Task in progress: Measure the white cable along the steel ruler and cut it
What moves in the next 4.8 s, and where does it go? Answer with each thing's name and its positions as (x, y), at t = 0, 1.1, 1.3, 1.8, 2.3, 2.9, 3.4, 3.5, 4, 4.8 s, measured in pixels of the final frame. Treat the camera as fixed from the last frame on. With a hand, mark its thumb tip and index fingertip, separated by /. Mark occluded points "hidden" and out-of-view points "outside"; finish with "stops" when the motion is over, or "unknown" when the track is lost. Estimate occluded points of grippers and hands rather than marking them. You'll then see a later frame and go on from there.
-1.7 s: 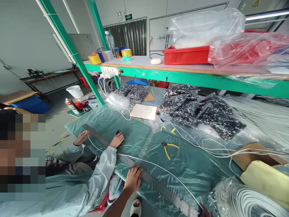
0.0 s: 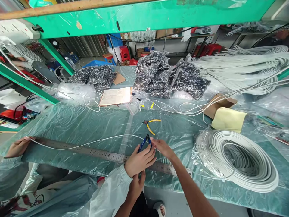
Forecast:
blue-handled cutters: hidden (173, 128) (178, 122) (173, 124) stops
coil of white cable: (239, 159) (239, 159) (239, 159) (239, 159) (239, 159) (239, 159) (256, 156) (260, 156) (260, 160) outside
length of white cable: hidden (123, 129) (123, 129) (116, 143) (117, 154) (128, 144) (128, 142) (129, 142) (124, 140) (123, 138)
left hand: (145, 160)/(160, 157) (140, 141)/(142, 137) (142, 142)/(143, 137) (138, 146)/(141, 139) (136, 165)/(142, 162) (163, 172)/(167, 165) (165, 172)/(173, 170) (165, 171)/(172, 168) stops

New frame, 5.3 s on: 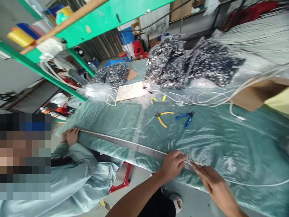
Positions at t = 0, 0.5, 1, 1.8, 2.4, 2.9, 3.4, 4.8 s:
length of white cable: (129, 142) (126, 144) (129, 143) (136, 143) (138, 143) (138, 143) (140, 143) hidden
left hand: (186, 162)/(189, 158) (164, 161)/(168, 159) (175, 162)/(181, 162) (195, 166)/(201, 167) (195, 167)/(201, 167) (193, 167)/(198, 169) (194, 167)/(200, 167) unknown
right hand: (199, 174)/(191, 162) (208, 175)/(195, 168) (213, 174)/(202, 167) (216, 175)/(205, 167) (218, 175)/(207, 167) (219, 178)/(209, 168) (220, 176)/(210, 167) (186, 115)/(195, 118)

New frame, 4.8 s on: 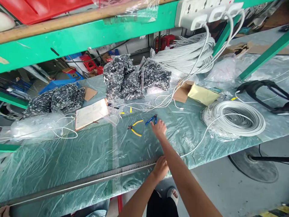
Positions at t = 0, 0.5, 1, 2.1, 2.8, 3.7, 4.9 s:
blue-handled cutters: (153, 119) (151, 118) hidden (182, 174) (185, 173) (187, 169) (186, 170)
length of white cable: hidden hidden (125, 170) (110, 172) (112, 164) (106, 165) (102, 170)

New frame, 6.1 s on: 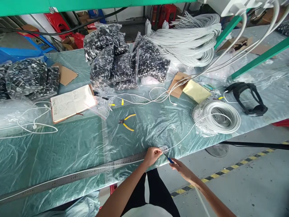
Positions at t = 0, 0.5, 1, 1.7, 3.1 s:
blue-handled cutters: (169, 159) (171, 162) (170, 162) (169, 161) (178, 160)
length of white cable: (90, 170) (89, 171) (89, 172) (87, 173) (68, 182)
right hand: (170, 162)/(168, 158) (169, 164)/(169, 159) (169, 165)/(168, 158) (169, 164)/(167, 158) (177, 163)/(175, 158)

